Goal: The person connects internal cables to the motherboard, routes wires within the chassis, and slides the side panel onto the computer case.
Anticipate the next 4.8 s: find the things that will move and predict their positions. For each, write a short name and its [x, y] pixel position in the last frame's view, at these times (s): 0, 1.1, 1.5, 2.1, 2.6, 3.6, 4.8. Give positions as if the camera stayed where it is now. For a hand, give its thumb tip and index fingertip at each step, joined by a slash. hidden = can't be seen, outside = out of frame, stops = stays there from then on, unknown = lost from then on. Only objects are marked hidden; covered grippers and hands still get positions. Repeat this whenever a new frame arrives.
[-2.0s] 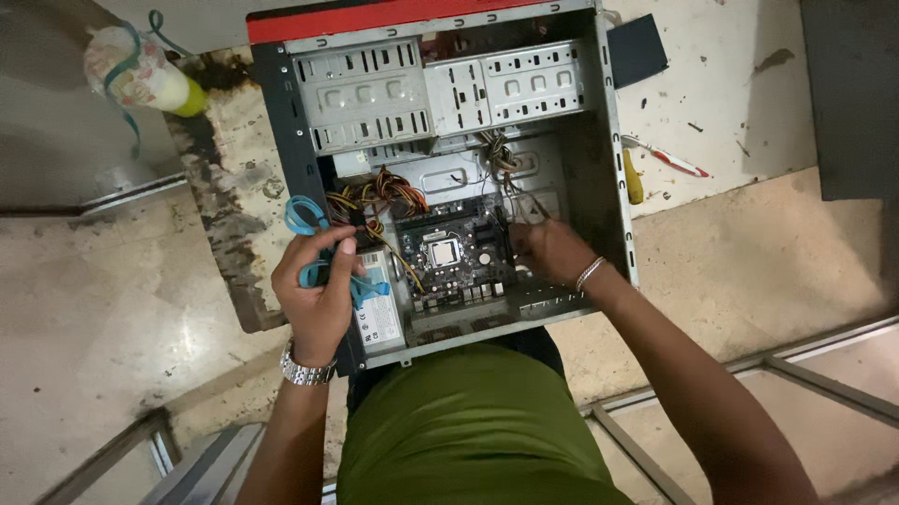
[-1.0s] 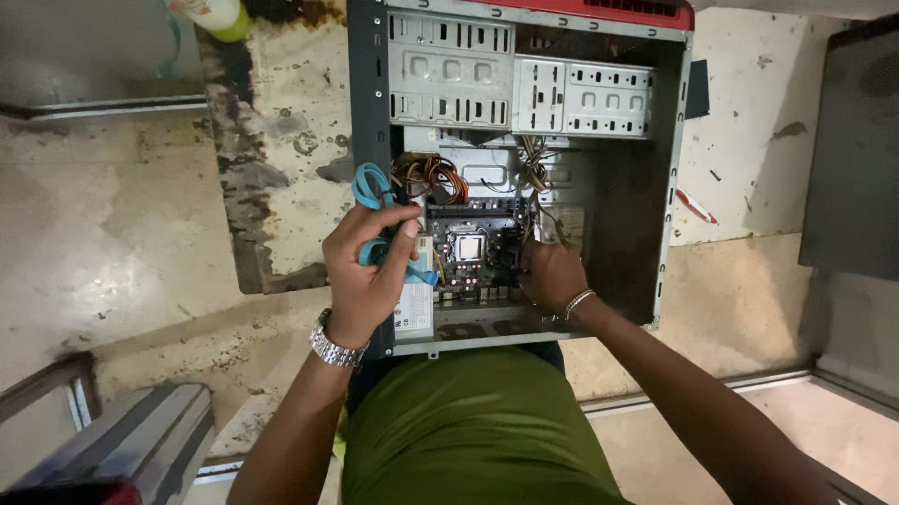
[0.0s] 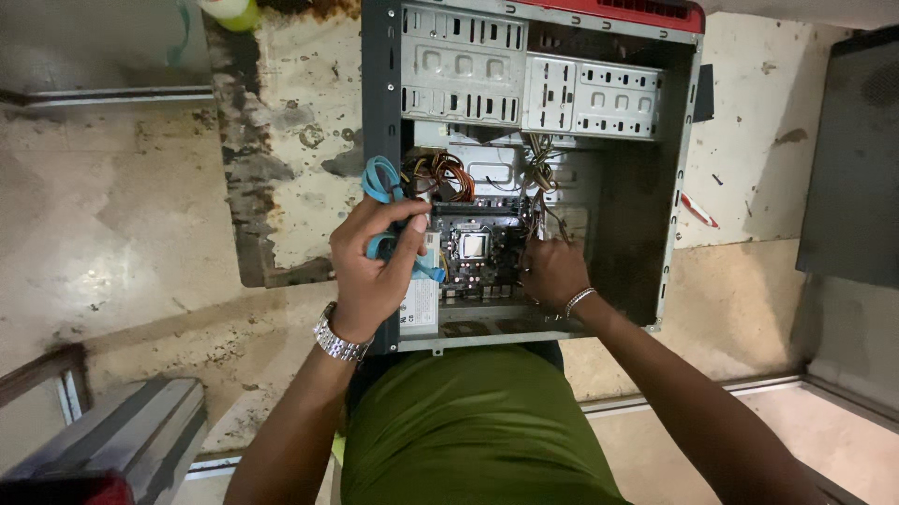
blue SATA cable: [386, 226] [384, 226] [384, 227] [384, 232] [401, 234] [508, 256] [585, 269]
bundle of thin front-panel wires: [544, 203] [544, 204] [542, 201] [538, 200] [541, 200] [561, 202] [562, 201]
left hand: [412, 217]/[427, 208] [413, 220]/[423, 209] [411, 218]/[423, 206] [411, 222]/[423, 215] [429, 223]/[440, 213] [530, 279]/[536, 259] [593, 287]/[595, 281]
right hand: [528, 270]/[532, 268] [515, 261]/[538, 260] [523, 261]/[530, 271] [531, 260]/[535, 252] [550, 244]/[549, 241] [570, 219]/[564, 227] [551, 231]/[545, 239]

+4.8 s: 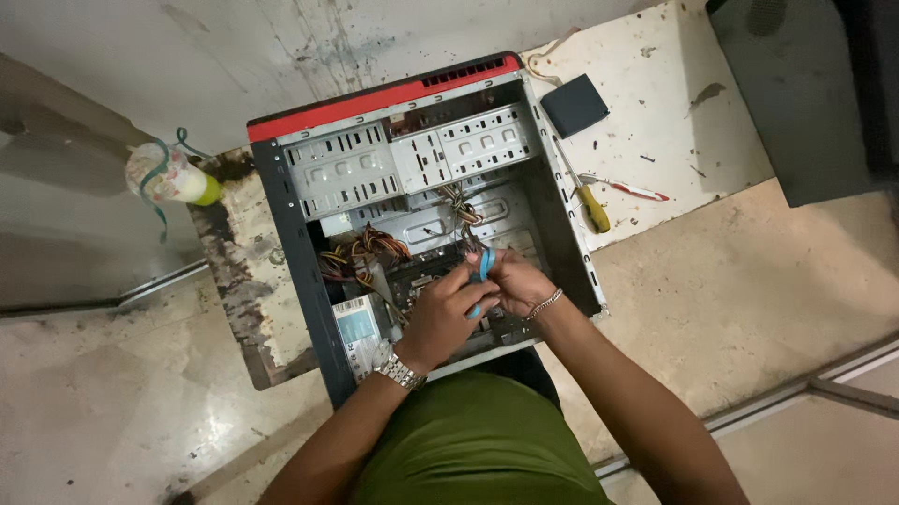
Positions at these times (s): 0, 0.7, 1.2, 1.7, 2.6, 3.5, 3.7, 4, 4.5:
blue SATA cable: [482, 281] [427, 273] [298, 285] [305, 285] [304, 287] [276, 293] [281, 292] [282, 293] [291, 290]
bundle of thin front-panel wires: [468, 231] [466, 234] [470, 231] [471, 234] [479, 240] [474, 235] [478, 236] [491, 233] [482, 233]
left hand: [496, 293]/[495, 287] [455, 270]/[452, 266] [314, 264]/[323, 257] [321, 268]/[331, 258] [318, 269]/[328, 259] [291, 278]/[299, 266] [296, 278]/[302, 264] [297, 278]/[305, 266] [305, 274]/[315, 263]
right hand: [468, 259]/[468, 267] [485, 266]/[476, 263] [493, 261]/[485, 255] [487, 272]/[481, 271] [491, 295]/[491, 297] [492, 310]/[506, 315] [490, 312]/[487, 305] [517, 307]/[528, 309] [491, 299]/[499, 301]

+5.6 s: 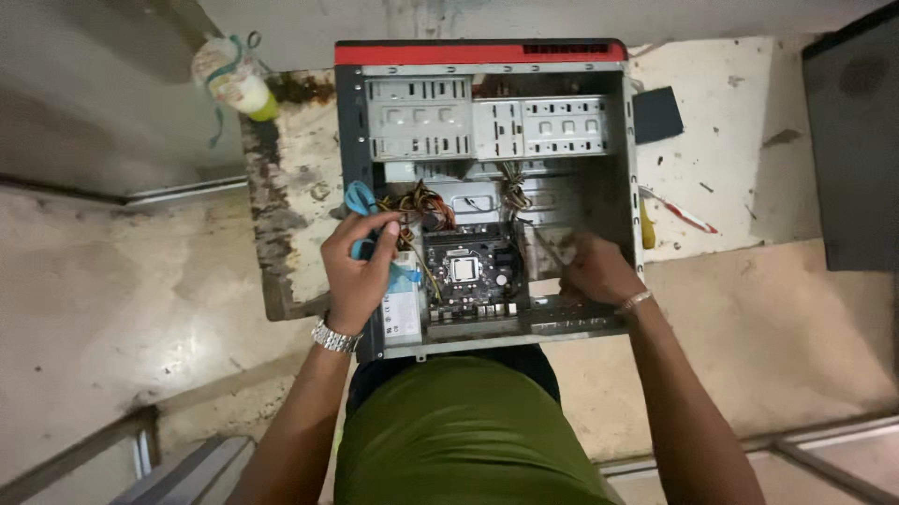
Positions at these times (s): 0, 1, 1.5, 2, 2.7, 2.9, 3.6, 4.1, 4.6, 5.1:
blue SATA cable: [368, 234] [492, 253] [498, 258] [490, 250] [462, 228] [455, 226] [450, 217] [456, 219] [449, 232] [472, 250]
left hand: [386, 221]/[397, 213] [504, 275]/[503, 264] [501, 283]/[510, 270] [501, 261]/[498, 261] [480, 235]/[481, 235] [472, 231]/[475, 229] [463, 228]/[469, 224] [468, 231]/[471, 226] [465, 226]/[477, 221] [489, 242]/[504, 235]
right hand: [565, 268]/[576, 284] [524, 269]/[512, 262] [516, 276]/[502, 267] [517, 270]/[515, 264] [503, 287]/[521, 292] [504, 284]/[512, 291] [491, 287]/[492, 285] [492, 287]/[492, 287] [507, 290]/[505, 287] [491, 300]/[491, 271]

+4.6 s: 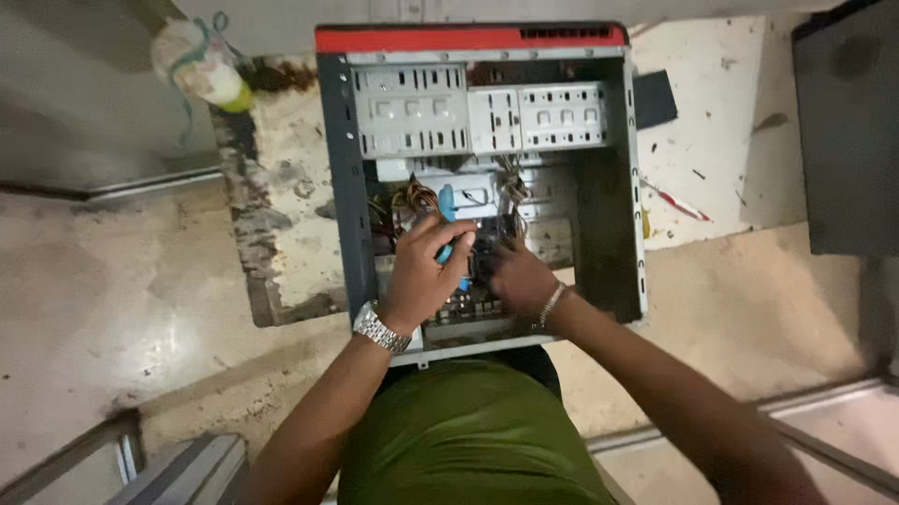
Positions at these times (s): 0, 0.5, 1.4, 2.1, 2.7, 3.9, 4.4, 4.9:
blue SATA cable: [448, 236] [472, 253] [473, 293] [594, 289] [648, 281] [639, 291] [637, 246] [670, 238]
left hand: [465, 229]/[477, 223] [492, 246]/[506, 237] [496, 297]/[486, 273] [571, 330]/[563, 275] [573, 316]/[560, 293] [672, 310]/[653, 288] [610, 313]/[632, 297] [602, 325]/[596, 309]
right hand: [504, 286]/[501, 284] [492, 302]/[491, 272] [500, 349]/[500, 314] [717, 245]/[695, 246] [822, 212]/[807, 203] [643, 279]/[635, 264] [605, 302]/[600, 296] [618, 317]/[603, 310]

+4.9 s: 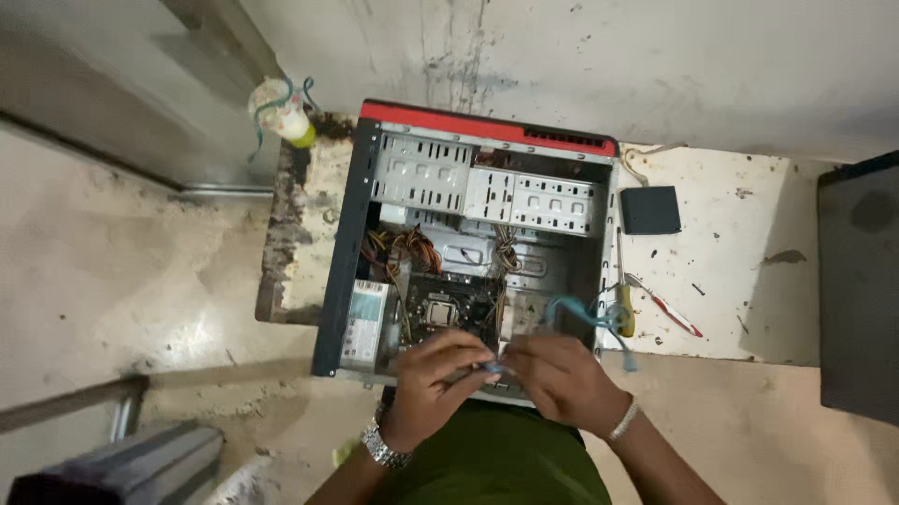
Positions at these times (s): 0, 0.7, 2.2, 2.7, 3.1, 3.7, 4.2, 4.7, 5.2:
blue SATA cable: [573, 311] [576, 249] [546, 222] [519, 216] [527, 233] [480, 226] [476, 219] stops
left hand: [496, 373]/[497, 357] [417, 330]/[413, 319] [405, 335]/[405, 325] [420, 339]/[421, 327] [506, 300]/[513, 301] [483, 289]/[482, 285] [482, 280]/[489, 277] stops
right hand: [516, 371]/[505, 361] [503, 283]/[511, 287] [484, 274]/[489, 282] [497, 276]/[505, 280] [523, 338]/[526, 316] [503, 266]/[510, 273] [515, 268]/[533, 276] [528, 276]/[540, 282] [529, 290]/[537, 295]

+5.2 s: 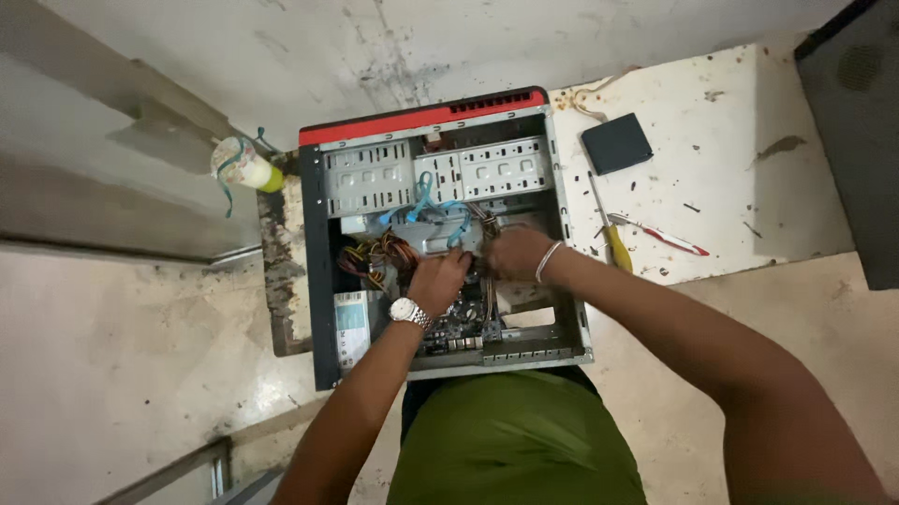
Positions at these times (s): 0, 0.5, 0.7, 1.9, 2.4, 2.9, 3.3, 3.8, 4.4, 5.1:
blue SATA cable: [433, 210] [430, 211] [432, 205] [421, 204] [420, 198] [417, 195] [421, 198] [418, 201] [426, 200] [426, 206]
left hand: [459, 269]/[466, 259] [469, 266]/[483, 259] [476, 273]/[481, 266] [465, 267]/[477, 250] [464, 259]/[474, 252] [471, 264]/[463, 268] [469, 265]/[460, 270] [477, 270]/[465, 269] [468, 267]/[480, 259] [479, 272]/[475, 272]
right hand: [501, 261]/[511, 264] [510, 272]/[517, 279] [510, 271]/[514, 276] [504, 261]/[510, 272] [509, 264]/[514, 274] [506, 267]/[509, 275] [505, 263]/[511, 273] [501, 259]/[508, 271] [499, 256]/[507, 266] [472, 260]/[464, 260]

